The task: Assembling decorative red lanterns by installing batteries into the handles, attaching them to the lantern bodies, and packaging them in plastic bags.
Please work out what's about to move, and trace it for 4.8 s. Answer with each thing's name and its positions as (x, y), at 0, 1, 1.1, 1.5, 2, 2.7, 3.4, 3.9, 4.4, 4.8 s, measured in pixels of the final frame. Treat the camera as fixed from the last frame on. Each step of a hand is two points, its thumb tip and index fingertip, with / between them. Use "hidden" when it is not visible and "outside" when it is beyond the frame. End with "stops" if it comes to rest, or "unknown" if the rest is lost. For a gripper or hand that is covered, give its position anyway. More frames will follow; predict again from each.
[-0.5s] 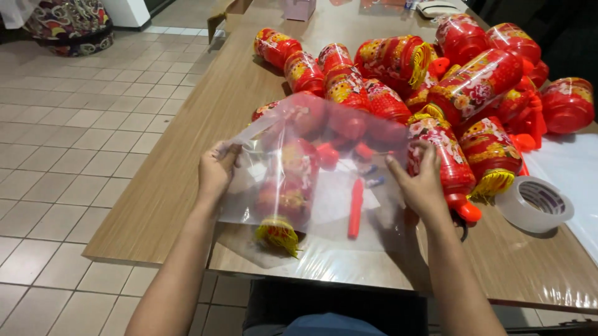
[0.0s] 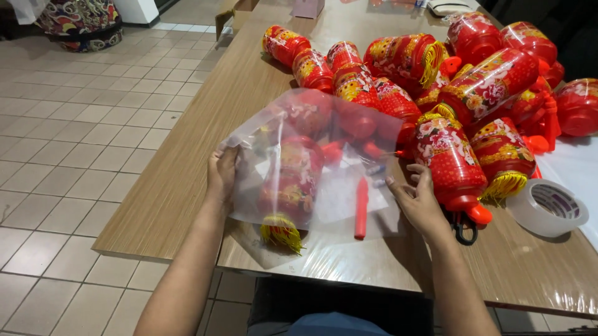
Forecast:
clear plastic bag: (313, 168) (205, 198) (211, 199) (235, 225) (231, 216) (208, 185) (224, 189) (218, 189) (219, 193) (213, 196)
red lantern with heart pendant: (292, 185) (295, 185) (298, 181) (314, 174) (314, 174) (341, 188) (350, 196) (345, 196) (348, 187) (376, 180)
red lantern handle: (361, 208) (361, 208) (361, 208) (361, 208) (359, 212) (393, 181) (392, 187) (406, 202) (398, 203) (446, 191)
left hand: (239, 137)/(243, 151) (181, 231)/(168, 226) (212, 241)/(208, 238) (310, 263)/(327, 280) (280, 292)/(270, 246) (268, 209)/(264, 218) (306, 202)/(297, 219) (310, 201)/(301, 216) (321, 210)/(304, 225) (304, 195)/(292, 210)
right hand: (388, 177)/(409, 166) (276, 243)/(276, 205) (282, 237)/(281, 200) (351, 199)/(347, 183) (368, 218)/(357, 207) (397, 187)/(385, 174) (396, 218)/(393, 200) (399, 224)/(395, 207) (376, 227)/(397, 198) (421, 212)/(437, 195)

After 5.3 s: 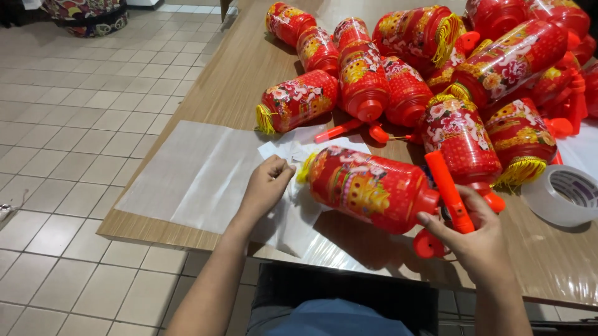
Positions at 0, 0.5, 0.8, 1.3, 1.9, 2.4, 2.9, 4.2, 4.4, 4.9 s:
clear plastic bag: (215, 182) (216, 183) (200, 176) (202, 184) (213, 184) (213, 184) (213, 184) (213, 184) (213, 184) (224, 181)
red lantern with heart pendant: (369, 189) (356, 196) (393, 189) (349, 156) (345, 154) (348, 147) stops
red lantern handle: (448, 191) (424, 192) (483, 175) (396, 167) (401, 174) (412, 181) (412, 181) (412, 181) (412, 181) hidden
red floral lantern: (299, 100) (299, 100) (299, 100) (299, 100) (299, 100) (312, 92) (297, 97) (293, 85) stops
red floral lantern: (461, 140) (461, 140) (461, 140) (461, 140) (461, 140) (464, 135) (443, 122) (421, 105) (420, 104) (420, 109)
red floral lantern: (318, 50) (318, 50) (318, 50) (318, 50) (318, 50) (318, 50) (310, 47) (298, 38) stops
red floral lantern: (363, 80) (363, 80) (363, 80) (363, 80) (363, 80) (363, 80) (353, 74) (341, 67) stops
red floral lantern: (351, 31) (351, 31) (351, 31) (351, 31) (351, 31) (351, 31) (351, 25) (339, 21) stops
red floral lantern: (405, 91) (405, 91) (405, 91) (405, 91) (405, 91) (405, 91) (393, 77) (378, 63) stops
red floral lantern: (416, 35) (416, 35) (416, 35) (416, 35) (416, 35) (416, 35) (408, 26) (393, 27) stops
red floral lantern: (520, 137) (520, 137) (520, 137) (520, 137) (520, 137) (520, 137) (521, 134) (523, 125) (515, 131) (515, 131)
red floral lantern: (445, 72) (445, 72) (445, 72) (445, 72) (445, 72) (445, 72) (447, 51) (439, 46) stops
left hand: (294, 167)/(286, 179) (315, 169)/(304, 180) (287, 194)/(276, 203) (294, 229)/(281, 225) (313, 161)/(309, 148) (307, 115)/(291, 78) (300, 122)/(273, 93) (300, 92)/(271, 75) (277, 118)/(256, 100) (267, 201)/(252, 167)
right hand: (422, 217)/(438, 190) (404, 215)/(417, 192) (461, 187)/(473, 185) (375, 192)/(398, 184) (400, 183)/(401, 168) (451, 177)/(467, 140) (435, 162)/(459, 118) (436, 109)/(447, 84) (420, 129)/(426, 100) (362, 178)/(369, 133)

